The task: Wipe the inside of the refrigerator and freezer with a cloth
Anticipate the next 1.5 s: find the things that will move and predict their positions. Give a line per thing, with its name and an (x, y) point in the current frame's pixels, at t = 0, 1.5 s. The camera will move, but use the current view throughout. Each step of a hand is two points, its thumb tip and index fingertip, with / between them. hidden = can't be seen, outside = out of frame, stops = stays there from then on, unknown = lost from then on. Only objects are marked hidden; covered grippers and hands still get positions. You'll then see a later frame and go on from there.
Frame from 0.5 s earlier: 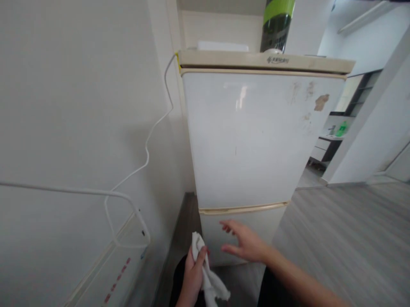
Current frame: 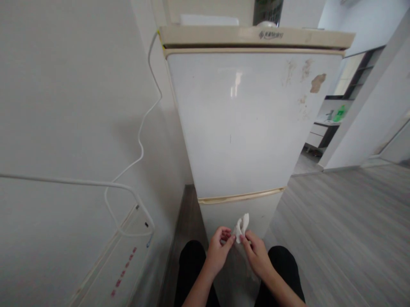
white cloth: (242, 230) (267, 268)
left hand: (235, 235)/(231, 233) (205, 179)/(196, 180)
right hand: (241, 236)/(241, 246) (272, 251)/(265, 252)

